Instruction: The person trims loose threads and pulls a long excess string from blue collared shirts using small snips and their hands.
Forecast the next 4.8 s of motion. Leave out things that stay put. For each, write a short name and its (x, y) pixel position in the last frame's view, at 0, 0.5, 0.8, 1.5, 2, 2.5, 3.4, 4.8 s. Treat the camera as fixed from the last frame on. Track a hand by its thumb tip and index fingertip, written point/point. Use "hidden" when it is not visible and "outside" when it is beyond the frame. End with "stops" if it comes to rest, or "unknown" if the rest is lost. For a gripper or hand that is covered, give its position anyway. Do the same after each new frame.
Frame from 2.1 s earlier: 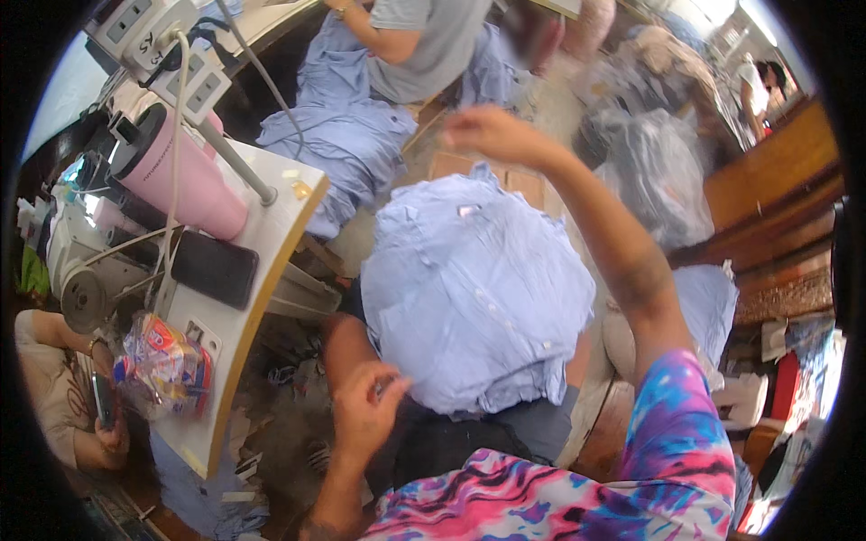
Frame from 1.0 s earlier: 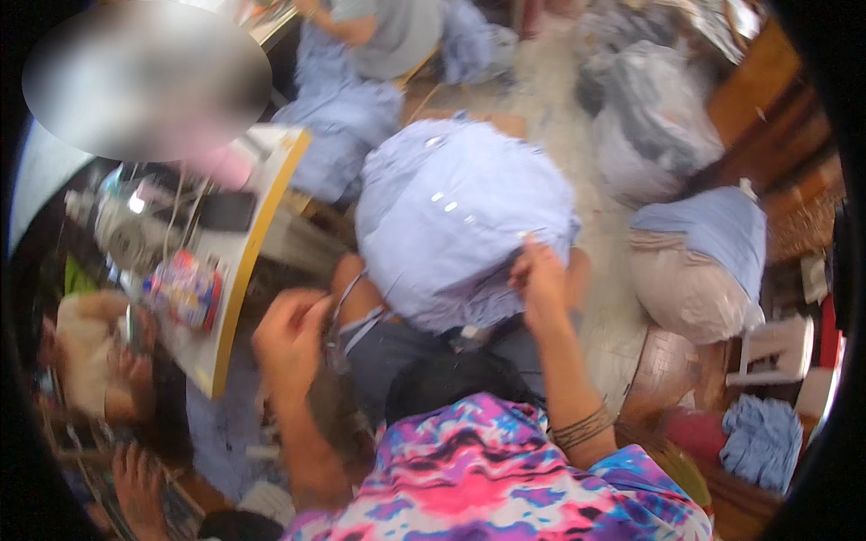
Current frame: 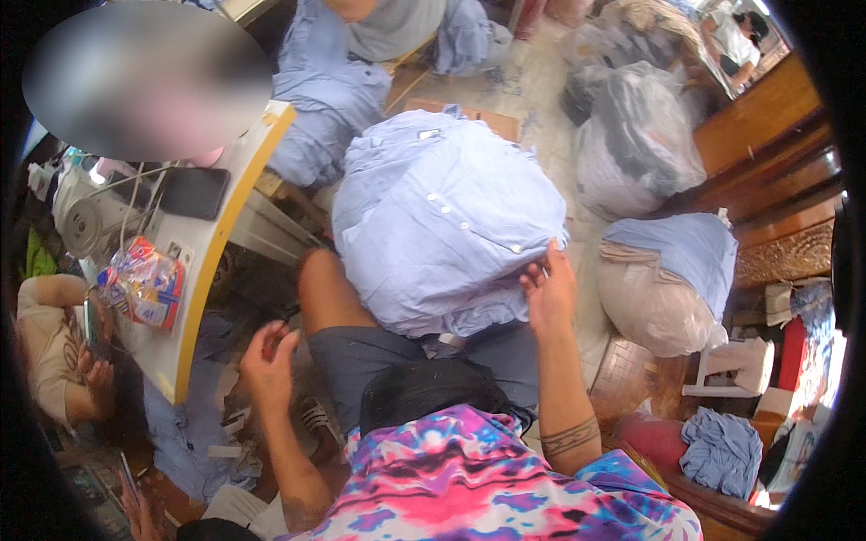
light blue collared shirt: (449, 223) (486, 203) (502, 78) (448, 259) hidden (453, 255) (440, 228) (426, 233)
small red thread snips: (271, 348) (306, 297) (328, 268) (395, 188) hidden hidden (381, 255) (397, 267)
left hand: (297, 332)/(287, 324) (371, 163)/(366, 170) (135, 329)/(156, 317) (409, 194)/(401, 179) unknown
right hand: (558, 245)/(549, 251) (642, 85)/(625, 89) unknown

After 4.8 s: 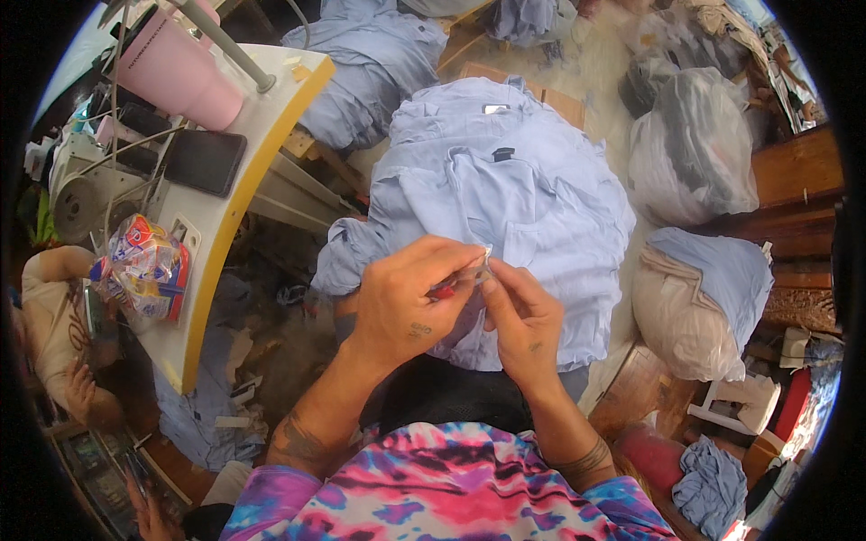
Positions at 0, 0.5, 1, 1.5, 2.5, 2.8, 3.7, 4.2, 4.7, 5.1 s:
light blue collared shirt: (487, 243) (488, 247) (476, 245) (468, 252) (471, 251) (479, 246) (462, 238) stops
small red thread snips: (449, 285) (309, 321) (360, 297) (285, 338) (213, 246) (303, 324) (436, 303) stops
small white button: (486, 253) (339, 307) (393, 282) (302, 322) hidden hidden hidden hidden hidden hidden
left hand: (470, 272)/(478, 251) (331, 317)/(324, 308) (380, 285)/(385, 281) (307, 330)/(300, 316) (222, 248)/(201, 241) (328, 305)/(320, 297) (426, 309)/(452, 312) (423, 311)/(451, 318) stops
right hand: (486, 284)/(483, 263) (498, 281)/(491, 268) (493, 282)/(484, 275) (462, 312)/(464, 298) (493, 266)/(447, 280) (470, 284)/(453, 288) (471, 288)/(448, 285) (471, 292)/(450, 283) (464, 287)/(455, 287) (462, 299)/(452, 290)

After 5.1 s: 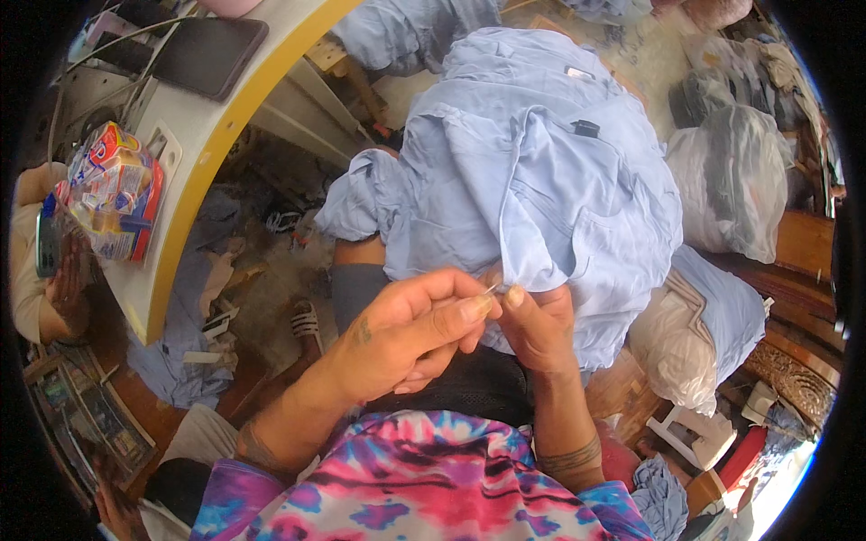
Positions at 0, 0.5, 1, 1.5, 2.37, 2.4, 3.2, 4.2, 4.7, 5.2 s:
light blue collared shirt: (521, 216) (518, 223) (514, 226) (510, 222) (537, 234) (538, 236) (546, 241) (577, 248) (581, 210) (543, 240)
small red thread snips: (487, 292) (487, 307) (420, 342) (442, 319) (478, 283) (480, 284) (491, 276) (486, 275) (487, 298) (488, 317)
left hand: (473, 296)/(492, 312) (472, 313)/(478, 334) (457, 306)/(464, 337) (457, 309)/(464, 328) (521, 291)/(508, 293) (523, 294)/(512, 294) (527, 292)/(512, 297) (540, 284)/(526, 288) (484, 323)/(503, 270) (504, 341)/(509, 296)
right hand: (510, 289)/(497, 272) (502, 304)/(496, 287) (493, 308)/(485, 291) (490, 304)/(483, 291) (541, 318)/(531, 307) (541, 317)/(532, 302) (540, 303)/(538, 290) (554, 317)/(544, 301) (548, 299)/(539, 288) (546, 284)/(542, 282)

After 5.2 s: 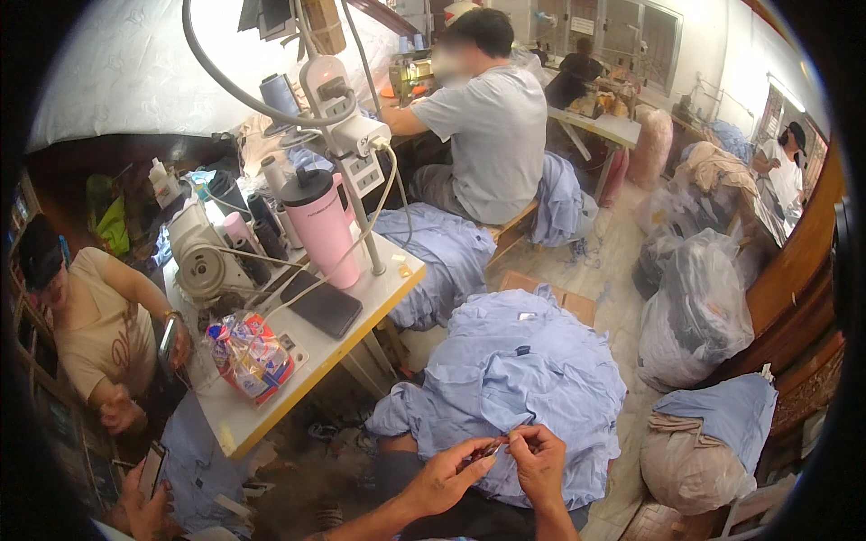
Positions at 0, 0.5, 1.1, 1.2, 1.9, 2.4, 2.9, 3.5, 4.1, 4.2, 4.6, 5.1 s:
small red thread snips: (480, 454) (488, 442) (498, 441) (498, 442) (494, 441) (496, 439) (483, 440) (473, 441) (476, 437) (476, 436) (451, 422) (462, 442)
left hand: (489, 462)/(493, 445) (493, 450)/(504, 437) (493, 449)/(505, 440) (492, 449)/(504, 440) (487, 448)/(499, 444) (488, 444)/(498, 446) (478, 442)/(487, 448) (498, 441)/(490, 448) (491, 443)/(484, 451) (493, 442)/(485, 449) (473, 424)/(471, 430) (485, 448)/(481, 440)
right hand: (514, 435)/(512, 436) (519, 433)/(517, 431) (519, 432)/(516, 428) (518, 434)/(515, 430) (512, 442)/(510, 435) (506, 442)/(508, 438) (504, 449)/(506, 445) (504, 460)/(511, 451) (509, 451)/(504, 452) (512, 448)/(508, 447) (514, 434)/(503, 433) (502, 456)/(501, 451)

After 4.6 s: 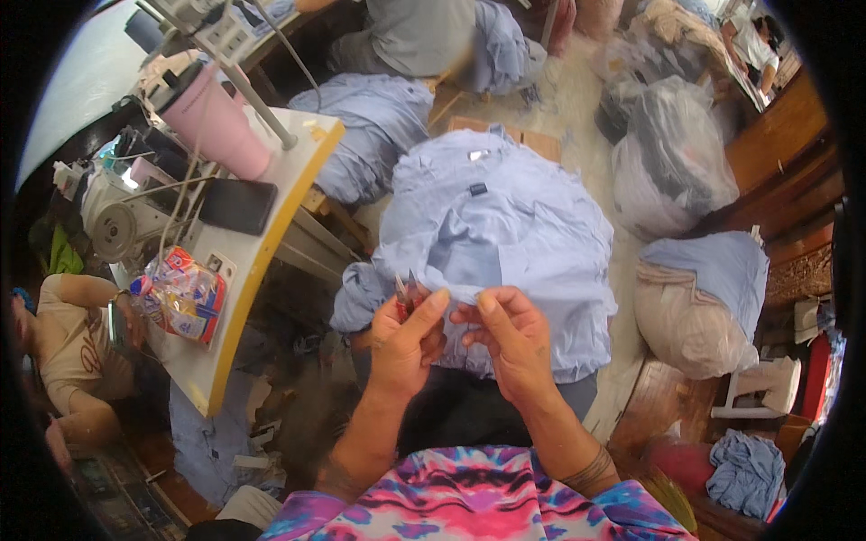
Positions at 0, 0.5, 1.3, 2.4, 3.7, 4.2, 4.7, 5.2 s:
light blue collared shirt: (480, 268) (482, 269) (491, 270) (512, 272) (504, 270) (501, 269) stops
small red thread snips: (407, 299) (428, 322) (483, 256) (511, 321) (504, 326) stops
left hand: (436, 296)/(435, 304) (457, 325)/(451, 315) (501, 268)/(489, 262) (509, 325)/(516, 321) (516, 334)/(515, 322) (512, 342)/(500, 316) stops
right hand: (489, 299)/(476, 300) (481, 330)/(479, 325) (530, 269)/(529, 270) (547, 305)/(533, 304) (528, 297)/(520, 293) (529, 295)/(521, 296) (532, 296)/(523, 293) (534, 295)/(526, 290)

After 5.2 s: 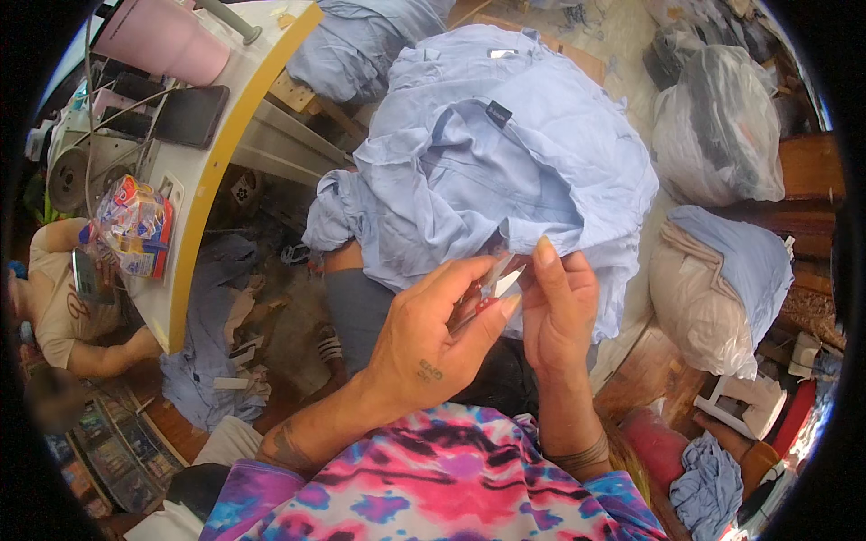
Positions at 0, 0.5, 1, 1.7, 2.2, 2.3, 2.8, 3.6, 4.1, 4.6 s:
light blue collared shirt: (498, 200) (493, 200) (494, 200) (493, 201) (493, 202) (493, 202) (505, 203) (529, 206) (523, 201) (512, 209)
small red thread snips: (492, 291) (489, 288) (487, 285) (498, 273) (493, 281) (488, 281) (499, 268) (489, 265) (480, 271) (478, 272)
left hand: (506, 308)/(496, 271) (508, 305)/(497, 268) (503, 299)/(494, 260) (504, 286)/(503, 252) (502, 291)/(503, 259) (500, 292)/(499, 262) (492, 277)/(511, 287) (490, 281)/(501, 278) (477, 284)/(488, 290) (475, 284)/(471, 285)
right hand: (546, 249)/(536, 238) (547, 248)/(537, 241) (550, 252)/(537, 246) (567, 239)/(545, 255) (560, 240)/(539, 263) (556, 239)/(536, 264) (537, 230)/(536, 278) (542, 264)/(535, 237) (527, 270)/(516, 245) (520, 260)/(509, 241)

